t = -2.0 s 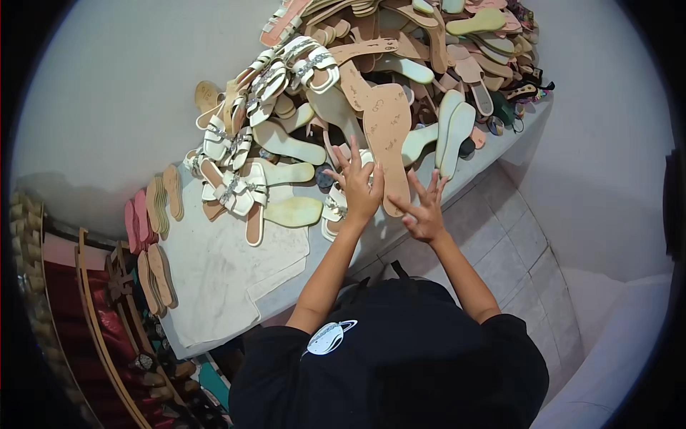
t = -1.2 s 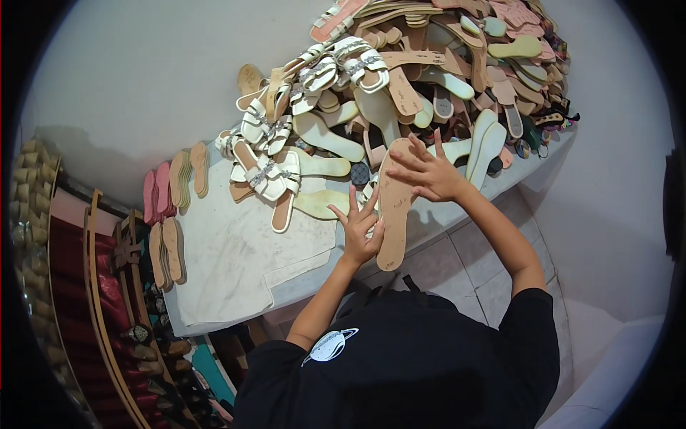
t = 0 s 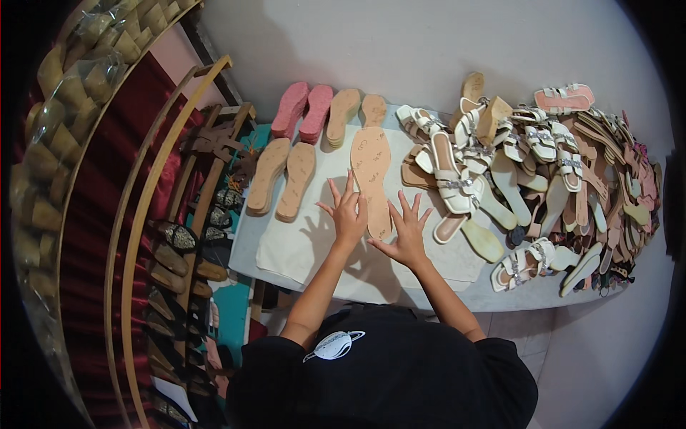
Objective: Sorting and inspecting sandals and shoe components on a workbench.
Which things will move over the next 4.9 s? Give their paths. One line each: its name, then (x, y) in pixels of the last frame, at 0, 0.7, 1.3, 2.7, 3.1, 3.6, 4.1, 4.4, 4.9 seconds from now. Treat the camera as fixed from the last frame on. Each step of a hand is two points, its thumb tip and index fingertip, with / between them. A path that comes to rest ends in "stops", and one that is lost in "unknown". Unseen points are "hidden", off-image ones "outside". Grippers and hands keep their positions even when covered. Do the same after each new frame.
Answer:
tan and pale green sole: (373, 182) (340, 109) stops
left hand: (363, 196)/(363, 203) (327, 133)/(330, 128) (329, 132)/(329, 129) (462, 206)/(462, 188) (542, 254)/(543, 236) (585, 250)/(586, 236) (592, 237)/(591, 220) stops
right hand: (370, 243)/(390, 203) (332, 146)/(352, 127) (334, 143)/(351, 128) (463, 219)/(483, 206) (536, 255)/(551, 247) (580, 252)/(592, 245) (587, 228)/(602, 223) stops

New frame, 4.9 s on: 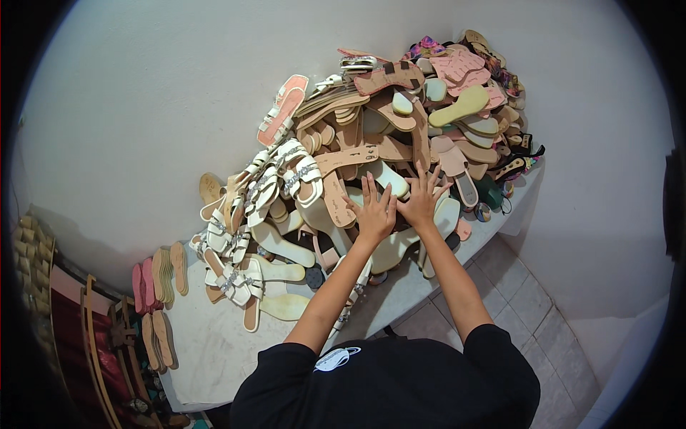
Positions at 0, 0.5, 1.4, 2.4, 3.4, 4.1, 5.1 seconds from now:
tan and pale green sole: (387, 178) (380, 200) (324, 236) (215, 326) (185, 355) (171, 311) (157, 274)
left hand: (394, 201)/(388, 187) (397, 224)/(382, 209) (327, 270)/(334, 261) (220, 352)/(229, 341) (202, 373)/(206, 363) (183, 331)/(185, 322) (158, 286)/(162, 285)
right hand: (392, 197)/(408, 181) (390, 234)/(401, 221) (351, 305)/(333, 300) (228, 352)/(213, 327) (186, 364)/(171, 346) (188, 337)/(180, 311) (168, 303)/(166, 276)

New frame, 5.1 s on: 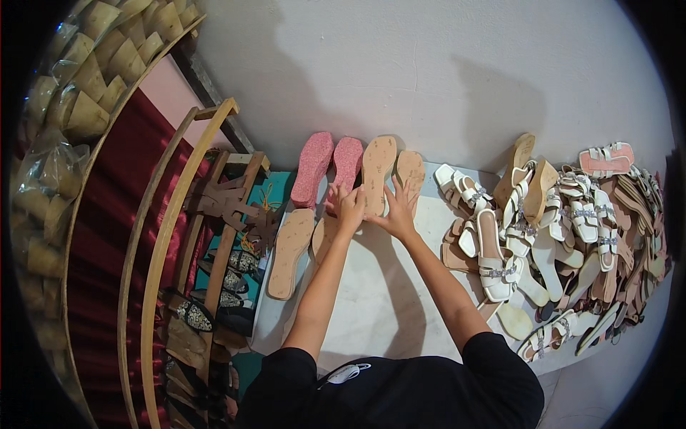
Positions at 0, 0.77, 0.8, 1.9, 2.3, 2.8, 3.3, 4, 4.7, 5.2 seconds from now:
left hand: (363, 189)/(361, 187) (359, 190)/(359, 186) (359, 190)/(359, 186) (419, 250)/(408, 228) (473, 313)/(474, 290) (524, 358)/(533, 339) unknown

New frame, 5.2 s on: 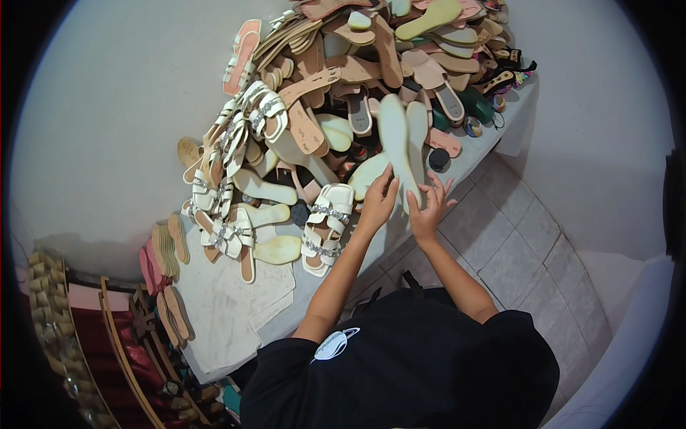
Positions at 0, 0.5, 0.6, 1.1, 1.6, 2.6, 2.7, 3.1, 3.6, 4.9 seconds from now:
tan and pale green sole: (398, 148) (354, 175) (350, 185) (341, 203) (345, 215) (289, 250) (276, 257) (236, 280) (203, 287) (175, 235)
left hand: (396, 182)/(389, 165) (355, 200)/(365, 181) (350, 208)/(360, 187) (339, 226)/(350, 206) (339, 234)/(349, 218) (293, 264)/(299, 248) (282, 270)/(286, 255) (244, 289)/(248, 277) (209, 297)/(212, 289) (177, 250)/(179, 242)
right hand: (408, 193)/(417, 190) (385, 272)/(369, 242) (382, 270)/(364, 247) (373, 256)/(348, 239) (361, 233)/(333, 212) (304, 234)/(297, 217) (297, 258)/(287, 238) (272, 324)/(252, 284) (237, 325)/(216, 291) (195, 260)/(185, 235)

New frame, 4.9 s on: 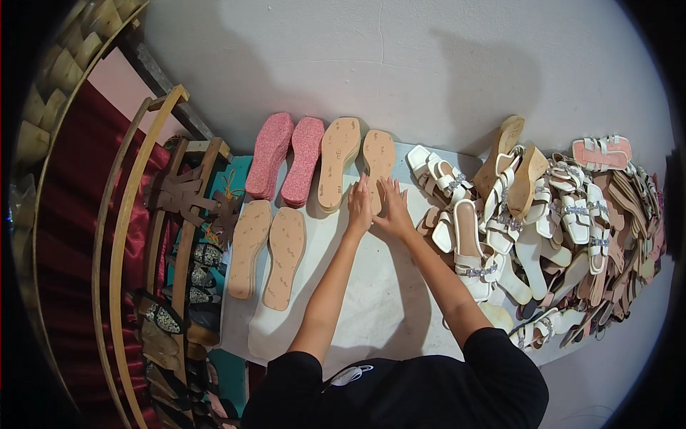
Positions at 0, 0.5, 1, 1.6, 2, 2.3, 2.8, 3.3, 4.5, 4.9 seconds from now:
tan and pale green sole: (585, 321) (585, 321) (585, 321) (585, 321) (585, 321) (585, 321) (585, 321) (585, 321) (584, 327) (568, 333)
left hand: (363, 188)/(364, 174) (367, 191)/(367, 177) (368, 193)/(366, 179) (399, 266)/(399, 246) (461, 322)/(466, 301) (506, 341)/(513, 324) (557, 341)/(563, 327) (562, 338)/(559, 331) (560, 360)/(562, 336) (551, 357)/(550, 346)
right hand: (368, 218)/(384, 179) (369, 218)/(384, 181) (369, 218)/(383, 180) (407, 282)/(425, 253) (460, 328)/(481, 308) (499, 345)/(520, 330) (548, 349)/(564, 338) (555, 353)/(566, 343) (553, 368)/(558, 365) (522, 392)/(539, 372)

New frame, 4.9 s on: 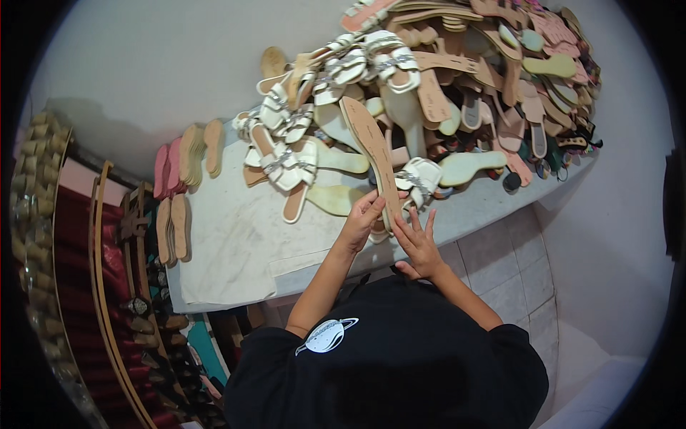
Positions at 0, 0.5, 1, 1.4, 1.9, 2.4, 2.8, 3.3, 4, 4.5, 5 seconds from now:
tan and pale green sole: (375, 159) (263, 191) (226, 212) (223, 198) (211, 164) (209, 141) stops
yellowish pale green sole: (331, 199) (331, 199) (331, 199) (331, 199) (331, 199) (331, 199) (331, 199) (331, 199) (331, 199) (331, 199) (347, 180)
left hand: (385, 198)/(397, 191) (265, 222)/(282, 208) (225, 239)/(239, 221) (222, 225)/(235, 211) (213, 185)/(222, 177) (207, 158)/(213, 154) (209, 160)/(215, 156) (211, 162)/(214, 158) (262, 197)/(262, 186) (341, 224)/(346, 185) (350, 206)/(349, 163)
right hand: (394, 261)/(393, 226) (293, 253)/(274, 226) (238, 204)/(225, 188) (227, 153)/(223, 135) (226, 200)/(226, 172) (219, 169)/(224, 147) (222, 171)/(227, 150) (222, 172)/(227, 150) (282, 211)/(282, 189) (344, 226)/(352, 204) (367, 218)/(375, 195)

